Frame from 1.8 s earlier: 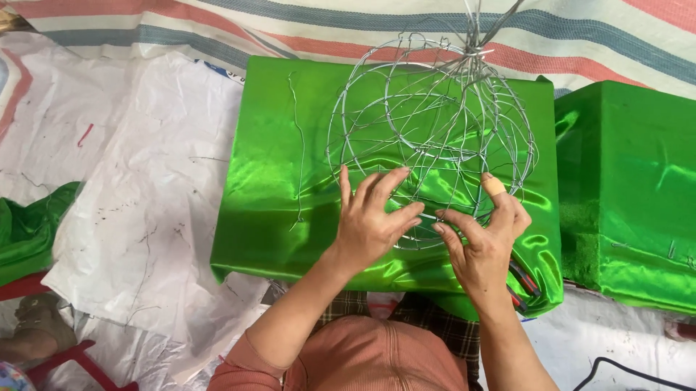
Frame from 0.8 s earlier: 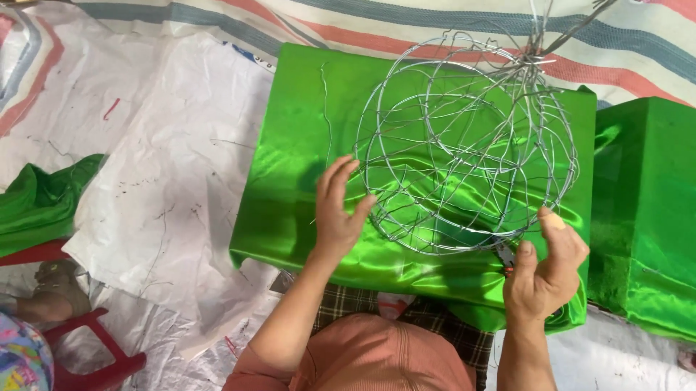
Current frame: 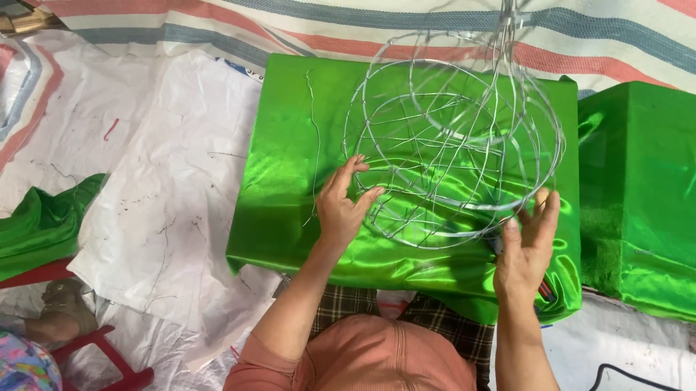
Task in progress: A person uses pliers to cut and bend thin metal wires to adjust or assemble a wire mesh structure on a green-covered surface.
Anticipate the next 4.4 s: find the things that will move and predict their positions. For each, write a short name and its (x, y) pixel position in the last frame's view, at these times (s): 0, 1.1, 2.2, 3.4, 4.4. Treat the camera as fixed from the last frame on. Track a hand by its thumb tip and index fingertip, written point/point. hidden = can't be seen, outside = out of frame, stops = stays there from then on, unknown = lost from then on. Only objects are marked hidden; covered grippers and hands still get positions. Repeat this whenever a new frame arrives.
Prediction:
silver wire mesh basket: (455, 136) (457, 105) (438, 103) (440, 122) (444, 120)
left hand: (380, 185)/(357, 156) (412, 166)/(417, 160) (406, 177)/(412, 171) (441, 230)/(459, 212) (481, 226)/(461, 183)
right hand: (512, 222)/(556, 195) (551, 205)/(563, 187) (454, 224)/(464, 212) (451, 231)/(457, 227) (451, 224)/(450, 218)

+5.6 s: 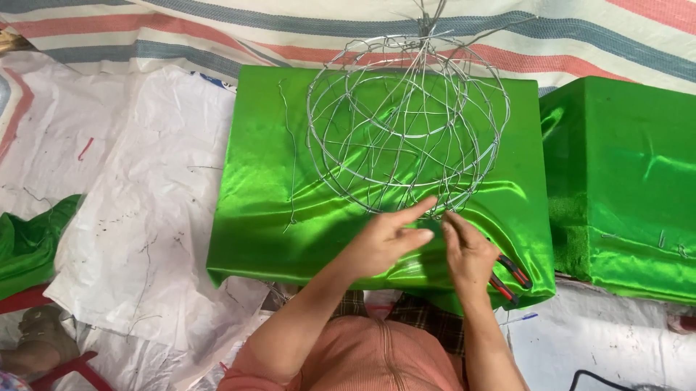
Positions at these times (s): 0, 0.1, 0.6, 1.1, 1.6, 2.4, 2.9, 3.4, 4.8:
silver wire mesh basket: (408, 125) (408, 125) (408, 125) (408, 125) (408, 125) (436, 93) (434, 93) (436, 113) (439, 76)
left hand: (424, 225)/(427, 194) (396, 223)/(407, 197) (360, 250)/(367, 239) (349, 233)/(351, 218) (342, 210)/(333, 190) (410, 174)/(418, 174) (395, 165)/(405, 175) (393, 196)/(401, 199) (390, 152)/(400, 158)
right hand: (445, 224)/(445, 214) (461, 224)/(465, 212) (459, 227)/(469, 213) (453, 223)/(461, 208) (473, 219)/(490, 201) (465, 225)/(466, 212) (414, 235)/(414, 219) (453, 229)/(450, 219) (465, 239)/(471, 222)

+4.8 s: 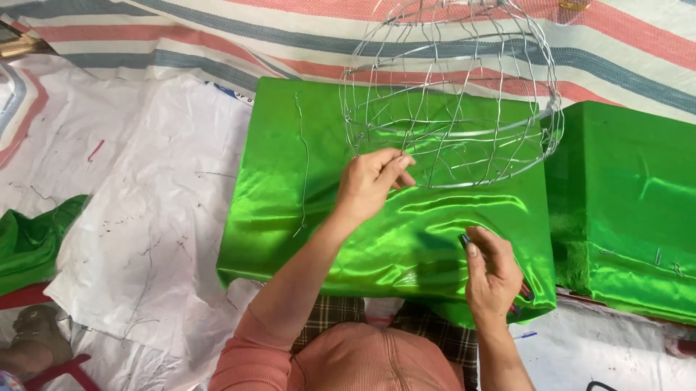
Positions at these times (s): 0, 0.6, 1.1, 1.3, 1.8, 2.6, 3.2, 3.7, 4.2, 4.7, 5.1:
silver wire mesh basket: (451, 92) (458, 81) (463, 78) (464, 77) (461, 56) (466, 67) (482, 96) (489, 103) (496, 106) (498, 112) (497, 123)
left hand: (405, 159)/(413, 166) (408, 156)/(410, 126) (408, 164)/(420, 95) (409, 157)/(422, 100) (418, 145)/(414, 63) (393, 117)/(393, 75) (371, 146)/(362, 116) (374, 179)/(369, 155) (379, 192)/(374, 170) (385, 178)/(380, 163) (391, 179)/(384, 163)
right hand: (472, 246)/(478, 230) (456, 175)/(439, 167) (468, 169)/(450, 164) (470, 170)/(452, 164) (450, 152)/(448, 133) (463, 156)/(442, 140) (465, 192)/(461, 192) (480, 199)/(468, 194) (504, 195)/(474, 190) (494, 199)/(471, 196) (483, 211)/(466, 206)

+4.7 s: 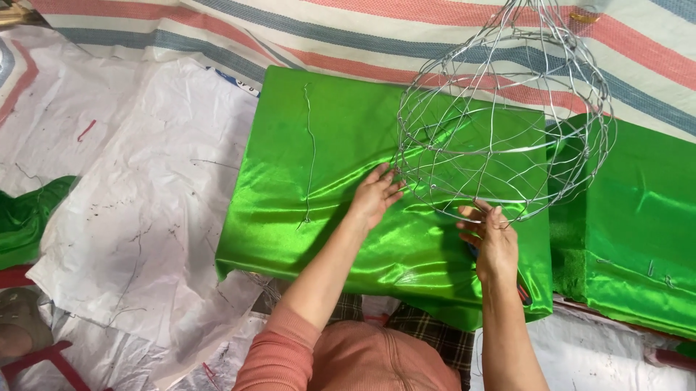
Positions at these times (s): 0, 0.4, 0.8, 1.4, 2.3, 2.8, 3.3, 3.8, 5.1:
silver wire mesh basket: (506, 119) (505, 130) (514, 128) (511, 102) (488, 95) (494, 95) (492, 97) (480, 95) (472, 145)
left hand: (390, 178)/(385, 163) (396, 180)/(389, 163) (404, 170)/(390, 149) (439, 180)/(434, 128) (419, 168)/(458, 138) (424, 173)/(459, 130) (426, 175)/(461, 138) (410, 170)/(439, 126) (406, 268)/(404, 243)
right hand: (500, 206)/(476, 201) (487, 217)/(469, 211) (472, 218)/(469, 202) (467, 194)/(461, 176) (450, 226)/(448, 206) (471, 165)/(553, 146) (487, 167)/(533, 145) (521, 196)/(551, 178) (421, 236)/(463, 214)

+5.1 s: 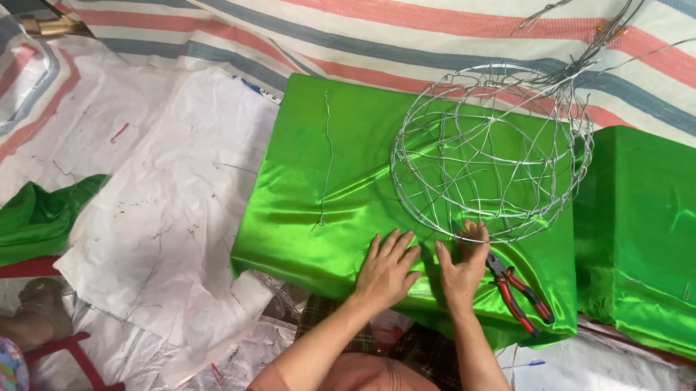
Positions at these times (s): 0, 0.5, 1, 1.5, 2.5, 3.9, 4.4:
red and black pliers: (514, 288) (514, 288) (514, 288) (514, 288) (514, 288) (449, 326) (430, 324)
thin wire strand: (329, 159) (329, 159) (327, 150) (355, 223) (406, 253) (450, 274) (442, 275)
left hand: (420, 276)/(419, 250) (372, 254)/(371, 238) (315, 205)/(311, 190) (335, 274)/(337, 260) (395, 303)/(407, 306) (381, 300)/(397, 291) (377, 306)/(392, 298)
right hand: (437, 243)/(481, 223) (450, 249)/(480, 227) (454, 248)/(473, 228) (473, 290)/(478, 273) (459, 308)/(464, 291) (431, 355)/(429, 329) (428, 338)/(430, 321)

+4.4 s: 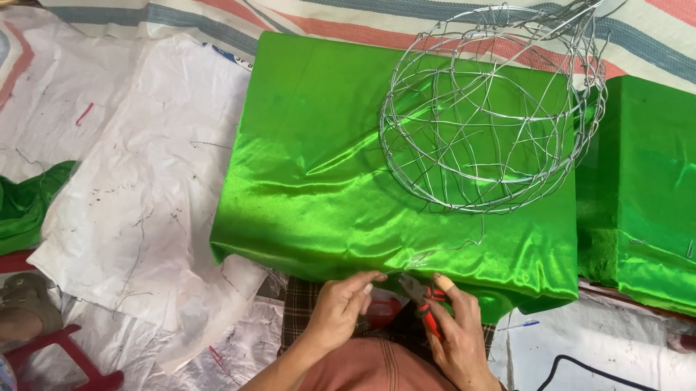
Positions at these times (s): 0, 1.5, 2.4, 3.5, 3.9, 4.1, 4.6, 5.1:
red and black pliers: (425, 304) (420, 320) (425, 321) (425, 317) (419, 332) (418, 341) (418, 328) (421, 332)
thin wire strand: (437, 251) (425, 267) (423, 268) (418, 259) (416, 273) (420, 295) (432, 289) (422, 276)
left hand: (369, 286)/(385, 276) (371, 298)/(382, 289) (370, 301)/(382, 291) (378, 288)/(378, 279) (393, 310)/(389, 322) (386, 331)/(386, 340) (392, 309)/(396, 320) (393, 308)/(400, 310)
right hand: (424, 315)/(425, 298) (415, 343)/(405, 331) (417, 348)/(411, 341) (415, 343)/(409, 326) (416, 366)/(406, 349) (414, 367)/(405, 355) (416, 348)/(409, 339) (414, 360)/(405, 347)

